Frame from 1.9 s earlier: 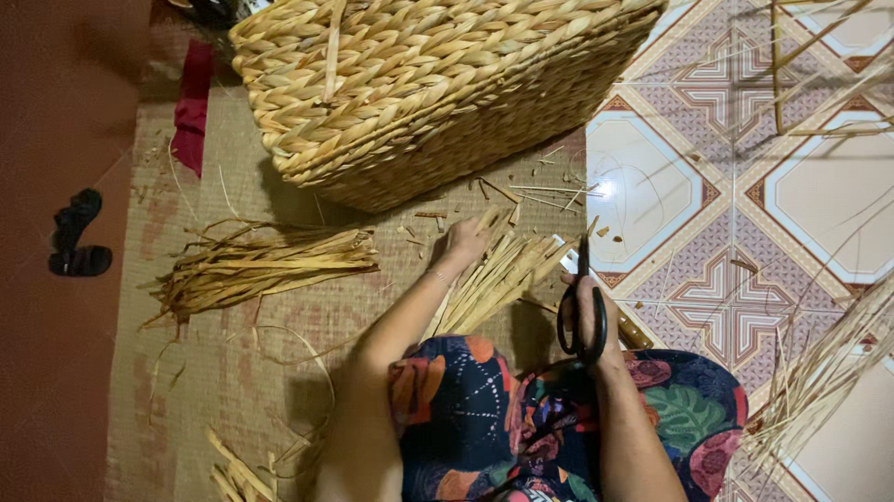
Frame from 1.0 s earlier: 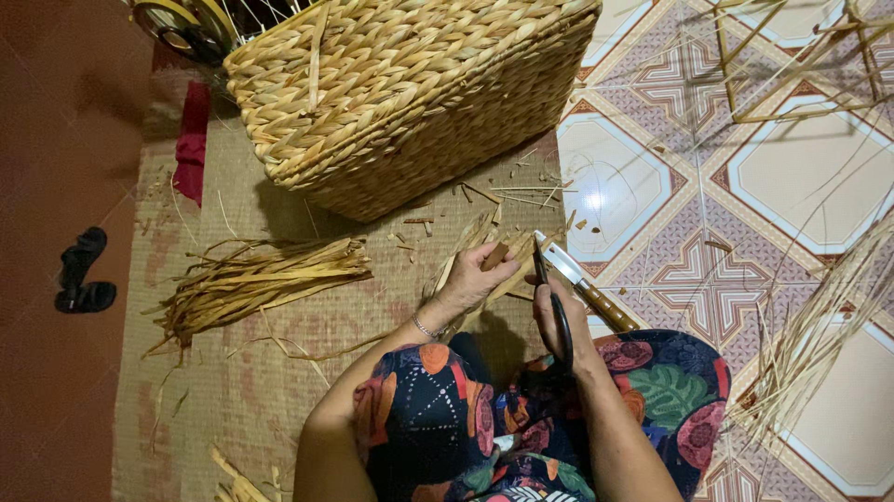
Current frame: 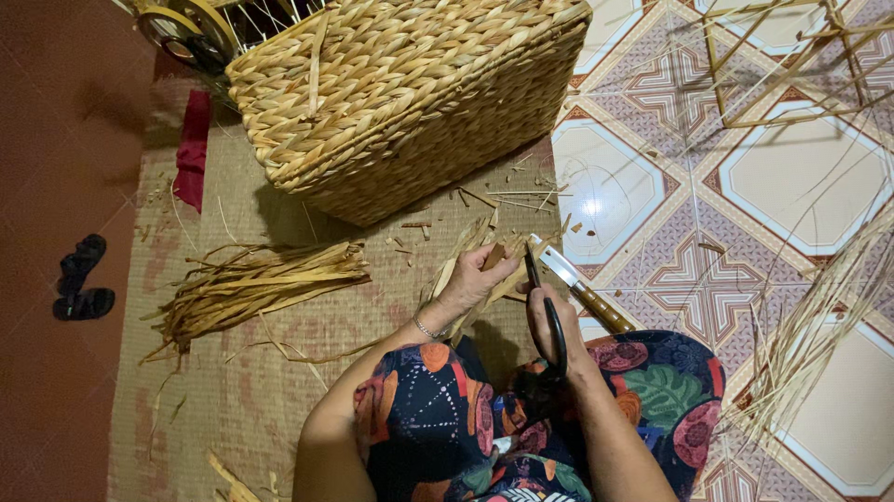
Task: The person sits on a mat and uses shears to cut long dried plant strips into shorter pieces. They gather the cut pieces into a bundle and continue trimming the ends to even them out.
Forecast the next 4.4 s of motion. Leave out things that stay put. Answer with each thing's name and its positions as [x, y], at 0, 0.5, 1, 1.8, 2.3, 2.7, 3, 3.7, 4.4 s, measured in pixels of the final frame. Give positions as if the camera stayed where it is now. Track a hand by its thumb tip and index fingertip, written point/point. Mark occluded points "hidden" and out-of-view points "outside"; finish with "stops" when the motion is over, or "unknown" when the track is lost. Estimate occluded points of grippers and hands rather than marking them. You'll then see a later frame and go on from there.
black shears: [542, 304] [541, 305] [606, 293] [561, 298] [549, 300] [548, 304] [546, 303] [557, 297] [545, 297]
bundle of dried plant strips: [475, 275] [479, 276] [421, 245] [457, 242] [470, 267] [479, 272] [478, 271] [442, 245] [451, 250]
left hand: [514, 263]/[506, 269] [515, 268]/[512, 268] [438, 224]/[439, 220] [481, 234]/[470, 228] [503, 252]/[502, 256] [508, 261]/[507, 267] [508, 265]/[508, 271] [460, 238]/[454, 229] [472, 239]/[475, 239]
right hand: [536, 291]/[522, 290] [535, 288]/[522, 289] [638, 269]/[589, 268] [562, 277]/[544, 284] [540, 284]/[529, 279] [540, 286]/[530, 280] [539, 285]/[530, 287] [562, 273]/[540, 279] [543, 278]/[527, 286]

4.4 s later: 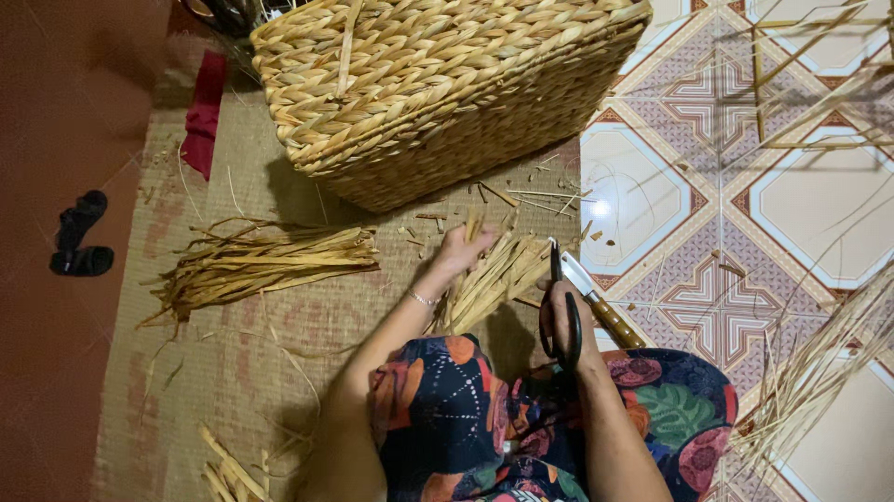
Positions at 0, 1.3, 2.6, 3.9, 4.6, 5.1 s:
black shears: [560, 307] [556, 310] [580, 307] [559, 317] [603, 310] [590, 310]
bundle of dried plant strips: [464, 247] [479, 272] [477, 246] [490, 280] [449, 246] [458, 252]
left hand: [487, 238]/[490, 237] [512, 262]/[506, 271] [495, 241]/[492, 233] [526, 283]/[515, 282] [474, 231]/[476, 221] [479, 250]/[471, 254]
right hand: [561, 287]/[542, 293] [549, 301]/[540, 295] [593, 283]/[562, 290] [551, 303]/[543, 289] [625, 288]/[587, 289] [611, 287]/[573, 288]

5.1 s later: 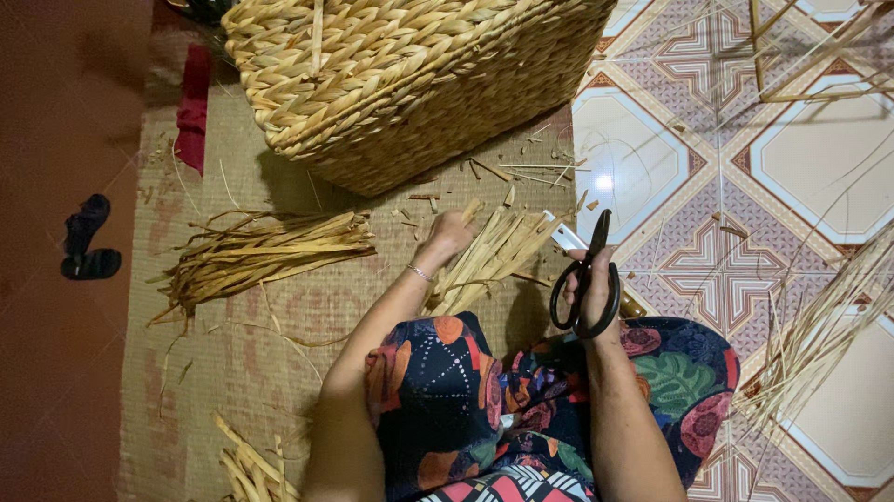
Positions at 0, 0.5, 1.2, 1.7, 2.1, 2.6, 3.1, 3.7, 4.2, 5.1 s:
black shears: [588, 276] [575, 281] [542, 287] [538, 286] [538, 287] [547, 278] [494, 291] [495, 287] [500, 294] [545, 270]
bundle of dried plant strips: [457, 229] [472, 229] [483, 256] [484, 255] [481, 253] [474, 250] [424, 243] [84, 295] [405, 234] [457, 220]
left hand: [477, 225]/[470, 230] [493, 226]/[484, 226] [515, 247]/[506, 250] [516, 245]/[508, 248] [512, 239]/[506, 247] [503, 235]/[498, 245] [444, 208]/[456, 216] [116, 245]/[96, 225] [432, 217]/[429, 217] [479, 217]/[469, 223]
right hand: [608, 251]/[571, 256] [581, 256]/[556, 263] [534, 270]/[525, 270] [532, 270]/[523, 273] [531, 269]/[522, 270] [541, 264]/[527, 268] [487, 297]/[491, 274] [492, 291]/[493, 274] [487, 293]/[495, 284] [547, 247]/[528, 255]

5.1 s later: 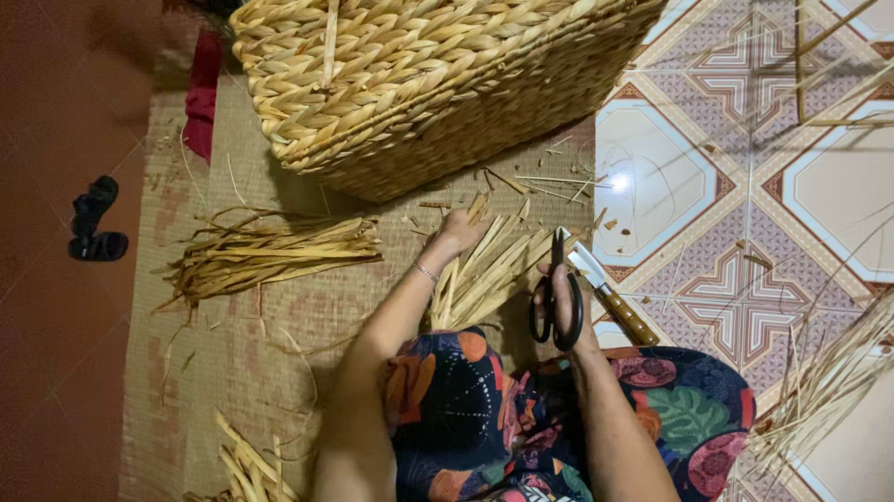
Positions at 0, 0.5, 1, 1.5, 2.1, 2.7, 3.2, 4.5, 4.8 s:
black shears: [557, 290] [555, 297] [551, 307] [547, 310] [550, 307] [588, 300] [579, 301] [548, 300] [547, 303]
bundle of dried plant strips: [465, 226] [476, 227] [485, 264] [486, 269] [485, 267] [477, 252] [477, 256] [464, 264] [443, 263]
left hand: [489, 224]/[478, 230] [499, 232]/[484, 225] [519, 259]/[513, 261] [518, 264]/[517, 268] [520, 264]/[509, 270] [494, 264]/[501, 233] [496, 261]/[488, 263] [496, 254]/[492, 250] [476, 243]/[473, 235]
right hand: [561, 267]/[540, 271] [555, 275]/[537, 276] [543, 293]/[533, 276] [537, 299]/[528, 281] [552, 293]/[531, 287] [608, 275]/[571, 272] [596, 275]/[561, 273] [547, 283]/[528, 287] [526, 297]/[540, 291]

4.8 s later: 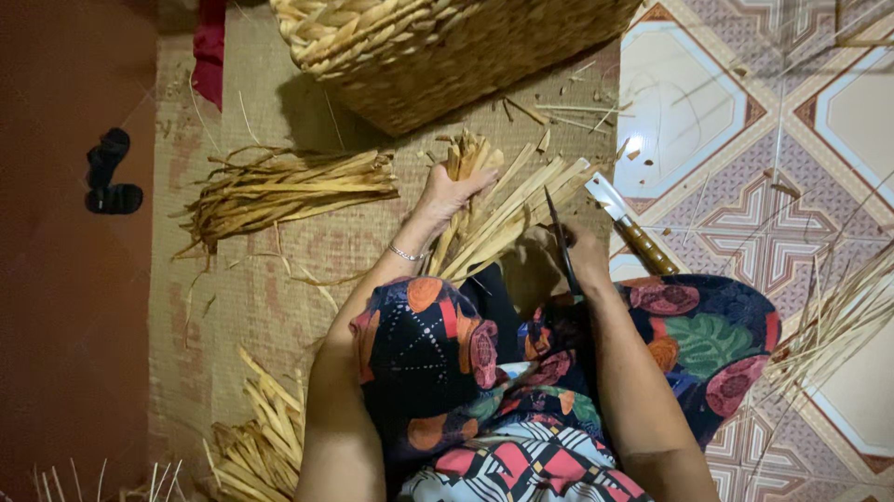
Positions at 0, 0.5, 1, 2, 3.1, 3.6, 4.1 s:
black shears: [562, 243] [514, 242] [520, 240] [595, 204] [553, 291] [597, 275] [607, 286]
bundle of dried plant strips: [458, 195] [442, 190] [403, 171] [230, 151] [423, 193] [449, 198] [480, 207]
curved brown strip piece: hidden hidden hidden [552, 146] [530, 169] [566, 178] [594, 185]
left hand: [492, 174]/[489, 167] [470, 165]/[465, 154] [418, 122]/[421, 122] [241, 53]/[245, 47] [472, 139]/[479, 139] [507, 159]/[513, 163] [540, 169]/[541, 170]
right hand: [540, 236]/[554, 232] [515, 254]/[518, 226] [511, 249]/[515, 223] [572, 219]/[572, 181] [573, 284]/[516, 242] [633, 266]/[571, 223] [640, 289]/[582, 229]

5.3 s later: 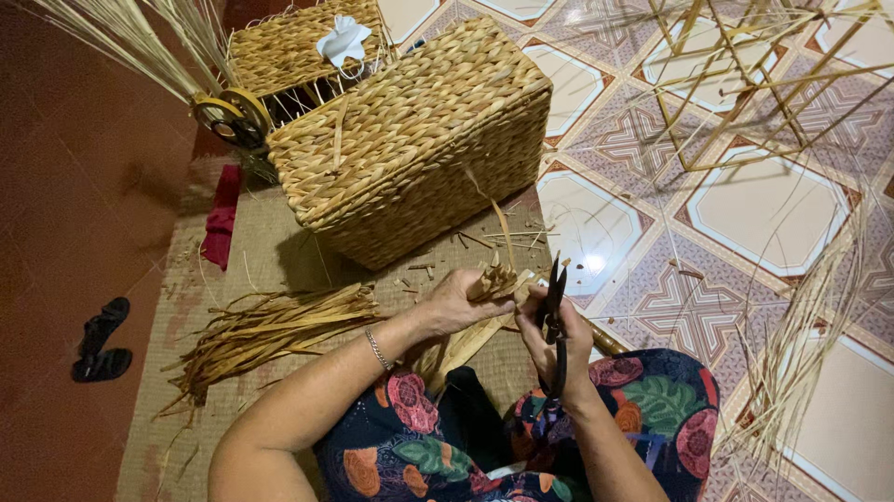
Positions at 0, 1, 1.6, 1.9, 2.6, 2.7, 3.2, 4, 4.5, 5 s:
black shears: [555, 318] [554, 330] [570, 297] [736, 286] [620, 281] [598, 283] [543, 302] [521, 325] stops
bundle of dried plant strips: [472, 300] [461, 286] [478, 302] [404, 284] [457, 310] [458, 310] [462, 300] [452, 317] [455, 318] [459, 319]
curved brown strip piece: [522, 283] [522, 276] [528, 305] [706, 277] [696, 278] stops
left hand: [510, 309]/[514, 298] [502, 278]/[498, 281] [516, 305]/[520, 285] [441, 264]/[435, 270] [474, 282]/[466, 284] [481, 280]/[472, 282] [498, 257]/[478, 246] [487, 273]/[494, 265] [490, 275]/[495, 278] [492, 274]/[494, 281]
right hand: [520, 315]/[534, 288] [551, 321]/[529, 313] [541, 300]/[553, 271] [722, 274]/[741, 257] [600, 268]/[610, 259] [581, 270]/[587, 261] [538, 285]/[524, 281] [508, 308]/[503, 283] [510, 315]/[507, 289] [507, 314]/[506, 291]

